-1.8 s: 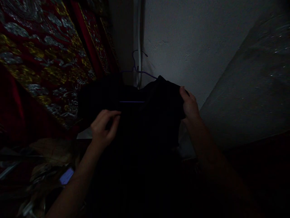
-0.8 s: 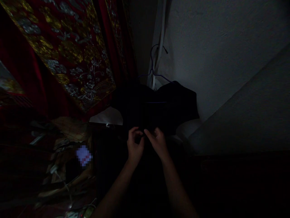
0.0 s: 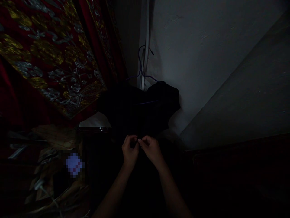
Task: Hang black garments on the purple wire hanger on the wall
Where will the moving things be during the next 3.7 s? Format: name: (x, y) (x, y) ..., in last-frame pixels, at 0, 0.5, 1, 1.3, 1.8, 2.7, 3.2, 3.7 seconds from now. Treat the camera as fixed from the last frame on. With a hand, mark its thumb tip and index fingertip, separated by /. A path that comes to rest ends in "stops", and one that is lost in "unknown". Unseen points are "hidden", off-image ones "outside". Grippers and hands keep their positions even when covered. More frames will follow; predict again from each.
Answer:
black short-sleeved garment: (140, 144) (139, 143) (140, 140) (143, 141) (135, 141) (144, 158) (131, 153) (137, 150)
left hand: (137, 141)/(137, 139) (136, 142)/(135, 144) (138, 131)/(137, 130) (142, 95)/(143, 95) (102, 111)/(105, 113) (140, 132)/(143, 132) (112, 125)/(112, 125) (109, 103)/(113, 104)
right hand: (138, 140)/(140, 144) (140, 130)/(140, 135) (150, 90)/(148, 97) (145, 93)/(145, 101) (139, 119)/(138, 126) (148, 120)/(143, 120) (153, 103)/(153, 106) (157, 103)/(160, 107)

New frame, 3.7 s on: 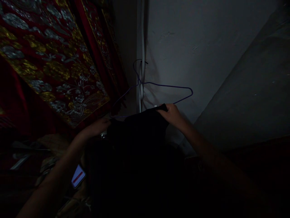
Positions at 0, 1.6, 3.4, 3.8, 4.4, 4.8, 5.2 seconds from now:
black short-sleeved garment: (138, 157) (143, 139) (137, 137) (138, 144) (139, 143) (143, 147) (143, 145)
purple wire hanger: (140, 91) (138, 85) (145, 81) (147, 87) stops
left hand: (111, 111)/(114, 112) (113, 92)/(115, 94) (119, 121)/(119, 120) (128, 135)/(123, 131) (125, 140)/(109, 134) (146, 141)/(148, 142) (145, 141)/(147, 142)
right hand: (157, 109)/(159, 113) (195, 85)/(175, 90) (172, 105)/(175, 83) (147, 134)/(150, 129) (149, 138)/(152, 148) (149, 129)/(150, 137) (150, 97)/(152, 101)

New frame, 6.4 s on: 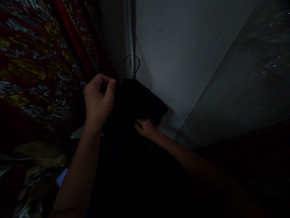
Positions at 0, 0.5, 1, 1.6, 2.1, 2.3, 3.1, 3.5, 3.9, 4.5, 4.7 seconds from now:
black short-sleeved garment: (129, 142) (131, 146) (131, 146) (137, 165) (130, 157) (130, 158) (141, 154) (140, 152) (143, 147) (135, 147) (142, 146)
purple wire hanger: (135, 75) (135, 75) (135, 75) (135, 75) (135, 75) (135, 75) (148, 86) (141, 89) (135, 86) (136, 89) (139, 83)
left hand: (115, 80)/(114, 85) (126, 91)/(126, 95) (96, 120)/(96, 125) (138, 123)/(140, 122) (125, 140)/(127, 141) (113, 142)/(114, 142) (116, 114)/(110, 117) (119, 99)/(122, 92) (113, 92)/(116, 88) (107, 93)/(108, 96) (115, 86)/(116, 81)
right hand: (134, 121)/(136, 126) (132, 104)/(133, 112) (138, 125)/(138, 132) (138, 133)/(138, 134) (144, 107)/(140, 106) (149, 108)/(148, 109) (163, 106)/(163, 111) (170, 106)/(168, 96) unknown

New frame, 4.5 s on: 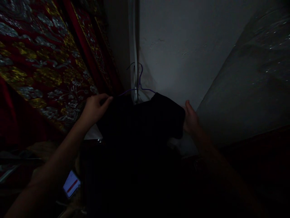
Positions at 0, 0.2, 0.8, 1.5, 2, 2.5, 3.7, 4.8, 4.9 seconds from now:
black short-sleeved garment: (138, 148) (145, 147) (118, 159) (120, 154) (141, 146) (142, 146) (141, 149) (139, 148) (139, 147)
purple wire hanger: (139, 93) (143, 88) (101, 123) (104, 105) (136, 91) stops
left hand: (112, 97)/(113, 99) (120, 91)/(121, 86) (114, 124)/(122, 117) (104, 99)/(103, 96) (131, 128)/(135, 123) (133, 138)/(135, 137) (146, 150)/(147, 146) (136, 145)/(135, 139) (139, 145)/(139, 141)
right hand: (176, 99)/(170, 107) (183, 96)/(181, 106) (146, 131)/(144, 127) (155, 98)/(155, 108) (183, 91)/(181, 100) unknown

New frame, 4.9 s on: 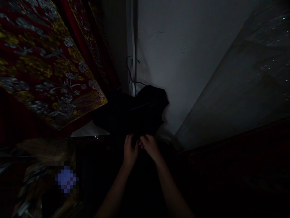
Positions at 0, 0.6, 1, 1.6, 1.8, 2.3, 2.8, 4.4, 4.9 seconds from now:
black short-sleeved garment: (136, 144) (135, 145) (133, 145) (135, 144) (134, 143) (129, 144) (130, 145) (137, 146) (136, 147)
left hand: (136, 141)/(136, 137) (138, 143)/(138, 145) (132, 138)/(132, 140) (137, 97)/(138, 98) (135, 99)/(135, 101) (110, 87)/(110, 90) (104, 127)/(105, 122) unknown
right hand: (140, 136)/(141, 141) (139, 138)/(139, 144) (133, 96)/(136, 102) (139, 97)/(143, 103) (137, 100)/(140, 106) (138, 123)/(139, 127) (135, 137)/(136, 142) (153, 102)/(157, 108) (162, 100)/(161, 96)

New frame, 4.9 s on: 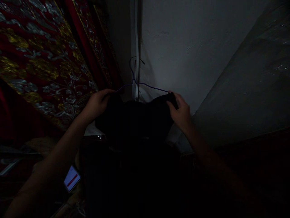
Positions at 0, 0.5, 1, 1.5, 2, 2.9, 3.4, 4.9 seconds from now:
black short-sleeved garment: (138, 148) (140, 144) (138, 139) (125, 158) (135, 143) (131, 144) (137, 146) (134, 148)
purple wire hanger: (136, 89) (134, 87) (132, 81) (112, 110) (155, 89) (139, 88) stops
left hand: (111, 97)/(117, 93) (118, 91)/(116, 87) (114, 89)/(113, 90) (133, 106)/(133, 112) unknown

